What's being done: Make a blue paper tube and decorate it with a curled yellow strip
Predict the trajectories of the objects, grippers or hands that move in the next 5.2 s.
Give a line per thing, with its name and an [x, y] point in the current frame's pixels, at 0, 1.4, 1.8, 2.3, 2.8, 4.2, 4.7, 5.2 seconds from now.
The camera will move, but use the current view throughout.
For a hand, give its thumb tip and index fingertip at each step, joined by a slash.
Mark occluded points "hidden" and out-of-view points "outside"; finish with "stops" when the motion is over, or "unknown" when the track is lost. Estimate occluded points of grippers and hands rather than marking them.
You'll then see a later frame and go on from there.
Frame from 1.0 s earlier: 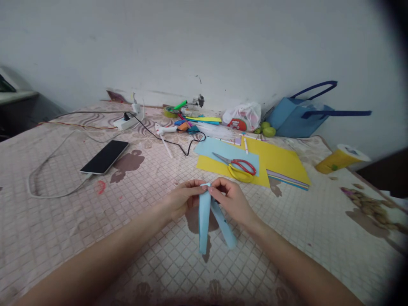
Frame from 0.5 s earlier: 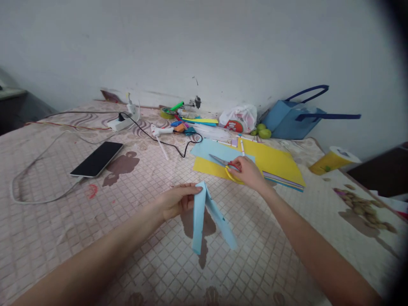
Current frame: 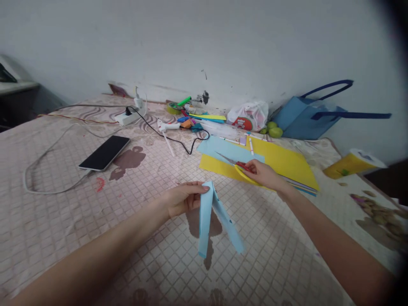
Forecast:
light blue paper strip: [207, 197] [209, 200] [209, 200] [209, 201] [209, 199] [209, 188] [216, 198] [215, 200]
scissors with red and yellow handles: [240, 167] [238, 201] [239, 202] [239, 202] [242, 188] [239, 163] stops
left hand: [209, 191]/[210, 188] [210, 192]/[209, 189] [211, 191]/[208, 189] [211, 192]/[208, 189] [209, 192]/[209, 188] [210, 187]/[210, 188] [217, 201]/[220, 202] [215, 197]/[219, 202]
right hand: [241, 172]/[245, 170] [237, 207]/[240, 199] [237, 207]/[240, 200] [237, 207]/[243, 205] [238, 194]/[246, 195] [226, 195]/[221, 189] [233, 191]/[227, 182] [222, 198]/[216, 197]

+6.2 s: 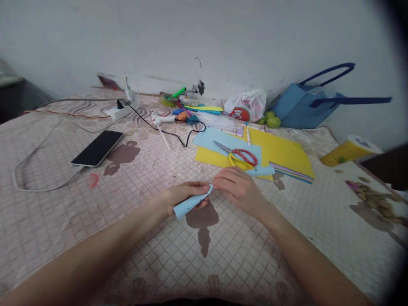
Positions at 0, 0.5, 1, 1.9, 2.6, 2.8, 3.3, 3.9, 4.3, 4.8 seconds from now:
light blue paper strip: [209, 191] [210, 193] [212, 186] [215, 182] [214, 183] [215, 184] [214, 185] [212, 188] [208, 186] [205, 189]
left hand: [211, 189]/[210, 190] [206, 196]/[205, 183] [196, 187]/[196, 186] [193, 186]/[195, 182] [198, 185]/[199, 182] [202, 190]/[205, 180] [198, 186]/[197, 188] [204, 188]/[203, 188] [197, 186]/[198, 187] [199, 186]/[199, 187]
right hand: [217, 187]/[213, 188] [218, 189]/[218, 191] [230, 191]/[226, 179] [237, 184]/[237, 183] [227, 189]/[225, 184] [226, 190]/[223, 186] [231, 188]/[228, 186] [220, 192]/[219, 189] [218, 189]/[216, 184] [210, 188]/[211, 186]

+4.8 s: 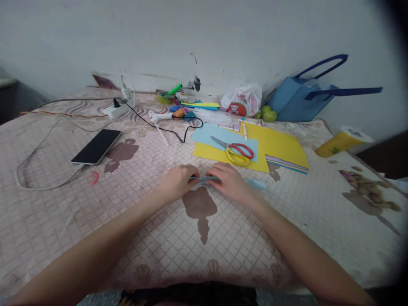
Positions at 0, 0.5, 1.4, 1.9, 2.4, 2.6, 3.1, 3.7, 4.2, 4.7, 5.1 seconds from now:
light blue paper strip: [203, 182] [203, 178] [214, 178] [211, 182] [204, 187] [205, 190] [207, 191] [206, 189] [199, 195] [198, 196] [200, 200]
left hand: [197, 180]/[197, 180] [200, 176]/[200, 178] [206, 182]/[211, 167] [200, 172]/[212, 164] [196, 173]/[208, 168] [198, 175]/[211, 173] [199, 175]/[208, 172] [212, 173]/[206, 176] [210, 175]/[207, 179] [206, 170]/[206, 173] [203, 170]/[207, 175]
right hand: [207, 181]/[209, 179] [208, 176]/[208, 179] [215, 172]/[216, 175] [212, 172]/[214, 175] [205, 179]/[208, 182] [205, 179]/[207, 183] [205, 180]/[208, 185] [219, 165]/[215, 159] [217, 171]/[211, 169] [212, 170]/[211, 170] [210, 170]/[209, 173]

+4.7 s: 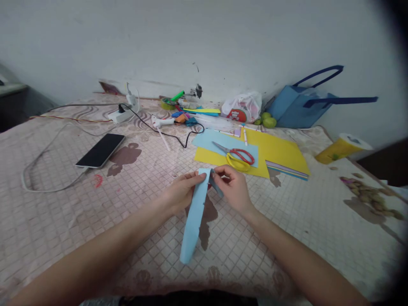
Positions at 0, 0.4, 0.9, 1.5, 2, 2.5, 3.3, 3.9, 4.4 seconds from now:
light blue paper strip: [199, 201] [201, 204] [211, 210] [213, 210] [213, 210] [212, 210] [204, 211] [188, 205] [188, 199]
scissors with red and yellow handles: [233, 153] [233, 153] [233, 153] [233, 153] [233, 153] [233, 153] [230, 154] [239, 155] [235, 184]
left hand: [207, 175]/[207, 178] [204, 175]/[208, 179] [208, 179]/[202, 185] [210, 181]/[205, 185] [211, 182]/[208, 184] [213, 185]/[209, 185] [209, 179]/[201, 180] [205, 173]/[195, 177] [204, 172]/[194, 177]
right hand: [213, 175]/[212, 175] [211, 175]/[210, 178] [212, 175]/[209, 179] [212, 176]/[208, 177] [212, 174]/[209, 173] [212, 176]/[212, 176] [231, 155]/[235, 152] [237, 158]/[238, 159] [227, 192]/[229, 187]

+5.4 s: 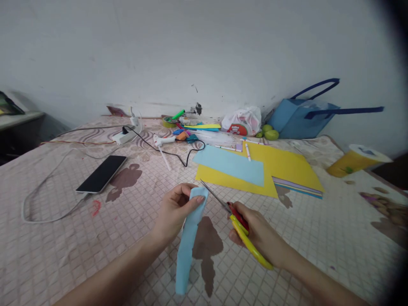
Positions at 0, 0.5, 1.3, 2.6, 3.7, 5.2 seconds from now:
light blue paper strip: [189, 234] [190, 234] [191, 234] [198, 227] [199, 242] [190, 251]
scissors with red and yellow handles: [233, 218] [233, 217] [229, 217] [219, 190] [226, 184] [231, 180]
left hand: [204, 199]/[192, 201] [203, 198]/[192, 201] [202, 197]/[191, 200] [199, 191]/[198, 188] [197, 186]/[205, 198] [205, 201]/[205, 206]
right hand: [227, 233]/[237, 226] [225, 232]/[235, 224] [225, 227]/[231, 225] [203, 205]/[213, 195] [216, 192]/[222, 183] [229, 186]/[224, 175]

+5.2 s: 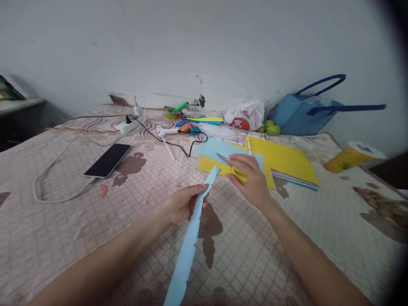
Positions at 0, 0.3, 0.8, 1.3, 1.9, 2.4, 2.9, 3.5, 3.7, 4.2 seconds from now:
light blue paper strip: [193, 229] [193, 233] [206, 237] [211, 238] [209, 239] [209, 240] [218, 240] [207, 239] [203, 236] [195, 234]
scissors with red and yellow handles: [233, 167] [238, 167] [238, 167] [238, 167] [238, 167] [238, 167] [238, 167] [234, 166] [236, 167] [239, 161]
right hand: [230, 174]/[226, 164] [218, 185]/[213, 181] [216, 182]/[212, 183] [211, 184]/[206, 184] [215, 183]/[208, 183] [208, 186]/[207, 184] [217, 177]/[212, 184] [233, 167]/[238, 169] [238, 173]/[246, 168] [241, 170]/[243, 166]

